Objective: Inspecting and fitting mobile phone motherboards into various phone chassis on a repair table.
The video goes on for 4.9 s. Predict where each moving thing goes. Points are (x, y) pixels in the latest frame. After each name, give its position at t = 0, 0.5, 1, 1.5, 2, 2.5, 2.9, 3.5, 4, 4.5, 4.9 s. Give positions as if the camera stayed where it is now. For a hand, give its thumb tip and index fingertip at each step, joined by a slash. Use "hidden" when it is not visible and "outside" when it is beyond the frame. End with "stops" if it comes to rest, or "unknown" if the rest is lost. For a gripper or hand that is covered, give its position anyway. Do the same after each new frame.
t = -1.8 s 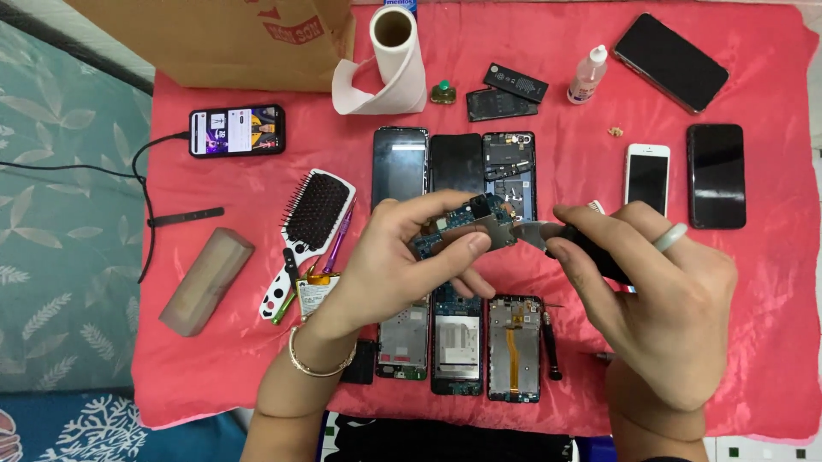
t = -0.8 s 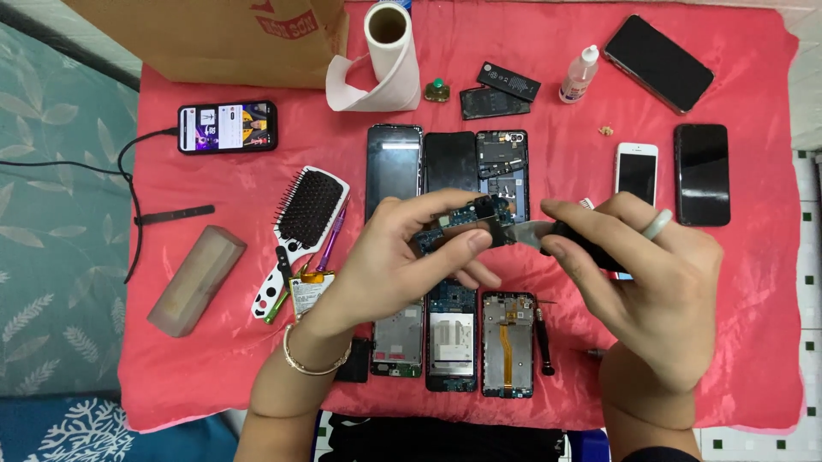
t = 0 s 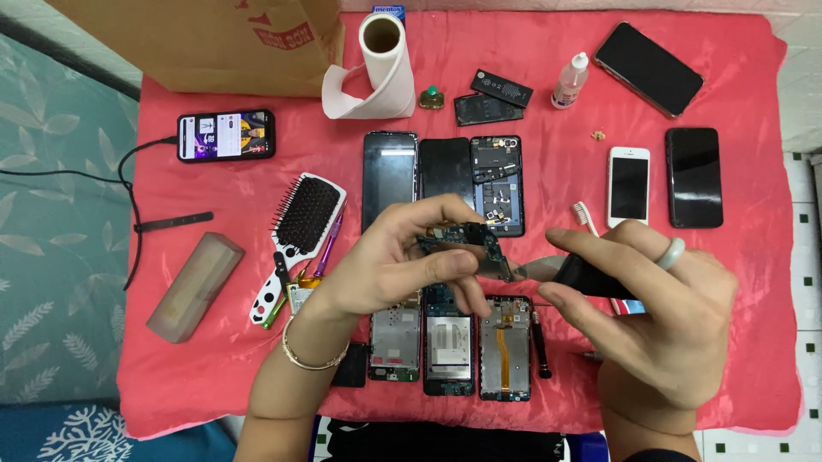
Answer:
blue phone motherboard with metal shields: (467, 248) (470, 245) (466, 245) (467, 244) (461, 229) (459, 214) (460, 201) (464, 215) (468, 220) (469, 224) (471, 229)
black-handled pry blade tool: (578, 273) (582, 269) (581, 263) (579, 261) (572, 261) (554, 264) (547, 264) (540, 259) (550, 253) (571, 246) (570, 245)
left hand: (472, 262)/(480, 239) (482, 258)/(498, 225) (492, 263)/(491, 239) (494, 263)/(490, 239) (470, 222)/(494, 190) (454, 204)/(480, 173) (457, 232)/(460, 141) (478, 264)/(471, 149) (477, 257)/(489, 164) (480, 235)/(494, 189) (486, 239)/(500, 197)
right hand: (537, 284)/(563, 232) (538, 272)/(559, 229) (539, 264)/(555, 227) (537, 262)/(556, 223) (536, 266)/(551, 220) (524, 270)/(538, 227) (521, 274)/(533, 227) (518, 268)/(523, 225) (530, 260)/(537, 219) (541, 244)/(549, 219) (540, 241)/(548, 228)

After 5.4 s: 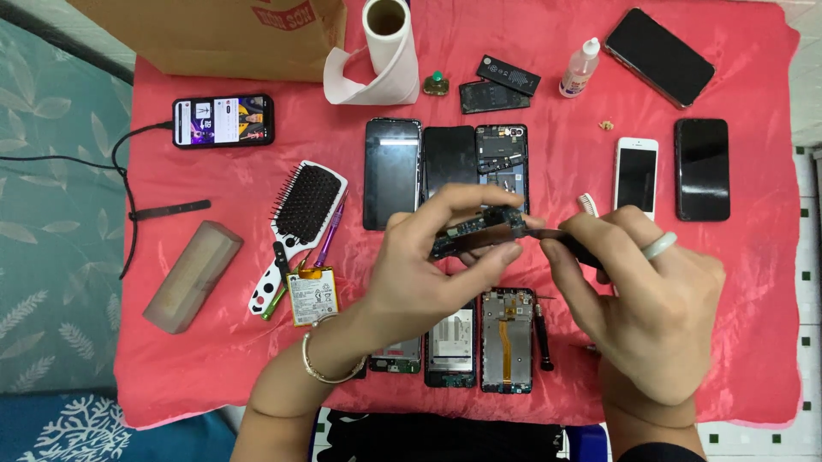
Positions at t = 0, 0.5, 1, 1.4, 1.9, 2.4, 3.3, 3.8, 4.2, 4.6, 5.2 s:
blue phone motherboard with metal shields: (479, 231) (474, 235) (475, 240) (479, 245) (456, 193) (488, 216) (507, 223) (508, 224) (514, 226) (514, 229) (509, 233)
black-handled pry blade tool: (573, 245) (548, 254) (577, 272) (585, 269) (588, 239) (578, 207) (587, 184) (603, 248) (577, 279) (571, 312) (612, 269)
left hand: (511, 245)/(515, 202) (517, 241)/(512, 214) (514, 252)/(515, 228) (522, 265)/(522, 234) (481, 200)/(498, 172) (471, 195)/(509, 149) (524, 294)/(503, 150) (518, 292)/(507, 157) (524, 295)/(514, 165) (529, 301)/(519, 167) (534, 298)/(503, 151)
right hand: (551, 230)/(569, 232) (534, 243)/(556, 246) (540, 259)/(549, 248) (547, 267)/(557, 251) (550, 232)/(561, 225) (525, 208)/(536, 216) (552, 189)/(527, 183) (570, 254)/(594, 186) (541, 278)/(567, 249) (536, 299)/(524, 256) (554, 287)/(553, 215)

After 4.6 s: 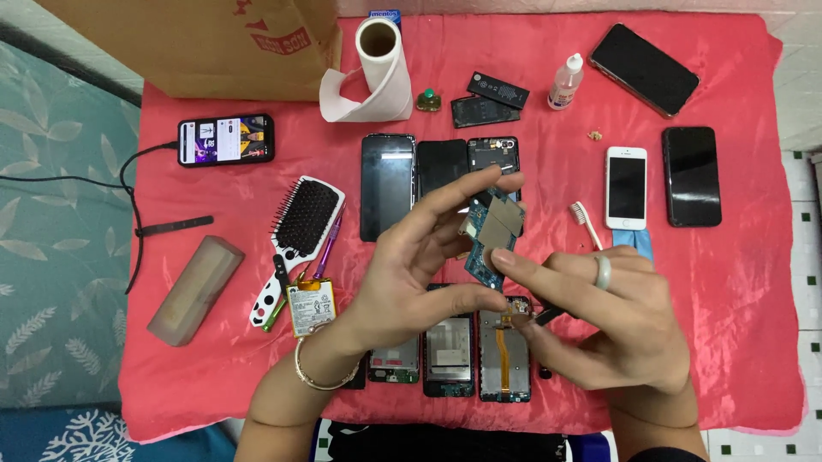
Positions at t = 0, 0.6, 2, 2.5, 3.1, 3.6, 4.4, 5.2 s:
blue phone motherboard with metal shields: (493, 235) (487, 238) (506, 250) (505, 255) (504, 259) (494, 228) (496, 218) (495, 213)
black-handled pry blade tool: (550, 313) (588, 271) (576, 225) (596, 236) (599, 240) (604, 247) (601, 246) (610, 230)
left hand: (507, 302)/(494, 176) (513, 299)/(477, 162) (488, 263)/(486, 223) (459, 242)/(479, 231) (452, 249)/(477, 236) (453, 239)/(469, 192) (477, 239)/(476, 206) (455, 233)/(459, 197)
right hand: (518, 302)/(503, 260) (533, 290)/(532, 221) (552, 234)/(534, 238) (564, 265)/(535, 217) (554, 265)/(529, 218) (525, 248)/(542, 202) (522, 226)/(542, 190) (536, 215)/(545, 196)

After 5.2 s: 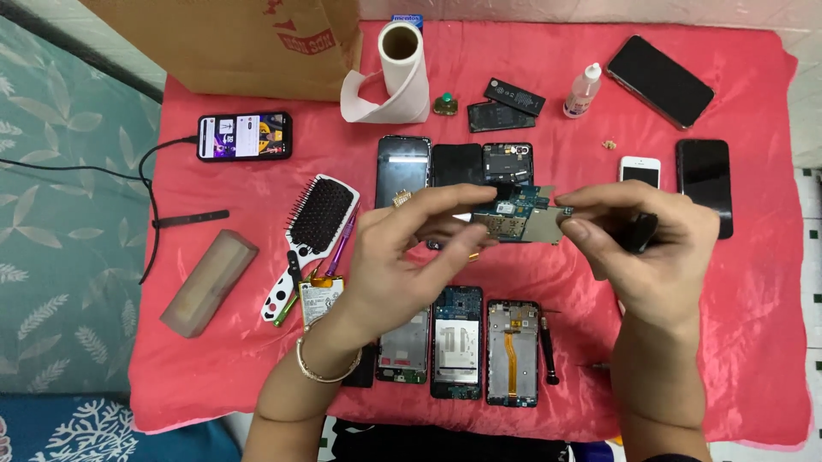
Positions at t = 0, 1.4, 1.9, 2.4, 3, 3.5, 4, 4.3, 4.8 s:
black-handled pry blade tool: (633, 235) (642, 236) (651, 234) (629, 238) (598, 260) (575, 261) (566, 253) (567, 249) (592, 248)
left hand: (482, 232)/(488, 196) (477, 230)/(487, 193) (502, 266)/(501, 187) (499, 254)/(485, 180) (502, 245)/(486, 176) (503, 249)/(501, 196) (502, 249)/(507, 195) (502, 251)/(514, 200) (507, 256)/(507, 197)
right hand: (560, 218)/(569, 200) (567, 220)/(577, 201) (576, 225)/(576, 208) (569, 234)/(611, 201) (579, 259)/(581, 249) (548, 240)/(544, 251) (561, 237)/(537, 243) (555, 229)/(539, 244) (562, 229)/(560, 235)

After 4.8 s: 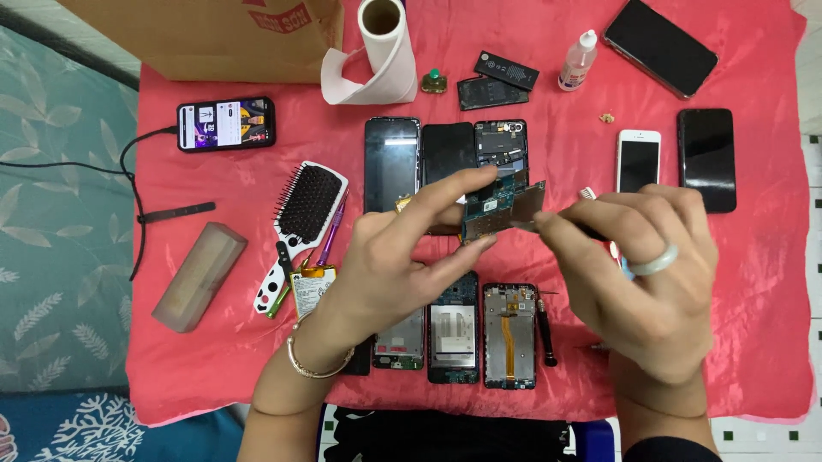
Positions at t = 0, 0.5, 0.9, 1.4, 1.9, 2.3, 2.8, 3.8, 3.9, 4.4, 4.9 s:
blue phone motherboard with metal shields: (501, 205) (496, 205) (493, 206) (505, 211) (526, 233) (565, 314) (611, 423) (508, 309) (508, 310) (506, 307) (549, 314)
black-handled pry blade tool: (581, 231) (592, 200) (566, 212) stops
left hand: (491, 242)/(486, 180) (488, 242)/(473, 175) (483, 241)/(466, 176) (495, 252)/(480, 175) (519, 260)/(511, 193) (526, 334)/(535, 268) (560, 368)/(572, 353) (514, 334)/(526, 292) (512, 329)/(525, 286) (512, 322)/(521, 282) (517, 328)/(527, 283)
right hand: (546, 212)/(544, 219) (586, 173)/(595, 173) (556, 176)/(564, 184) (540, 249)/(536, 164) (528, 262)/(540, 207) (550, 367)/(573, 283) (590, 460)/(612, 388) (511, 322)/(513, 285) (510, 320)/(511, 285) (508, 320)/(510, 288) (533, 329)/(541, 285)

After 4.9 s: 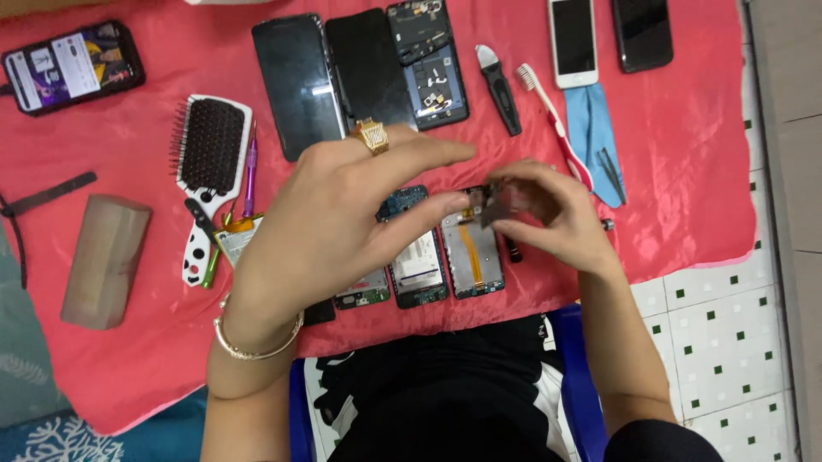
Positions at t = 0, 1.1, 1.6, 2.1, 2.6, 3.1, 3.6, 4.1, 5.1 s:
blue phone motherboard with metal shields: (506, 203) (516, 211) (517, 196) (501, 198) (469, 200) (467, 206) (465, 207) stops
left hand: (467, 206)/(468, 151) (438, 260)/(445, 223) (415, 270)/(422, 244) (424, 278)/(432, 256) (424, 277)/(431, 258) (425, 271)/(432, 254) stops
right hand: (492, 223)/(492, 174) (504, 238)/(519, 179) (504, 215)/(529, 167) (491, 218)/(502, 169) (472, 212)/(467, 181) (472, 216)/(468, 190) (471, 218)/(463, 193) (469, 214)/(463, 198) (482, 210)/(471, 192)

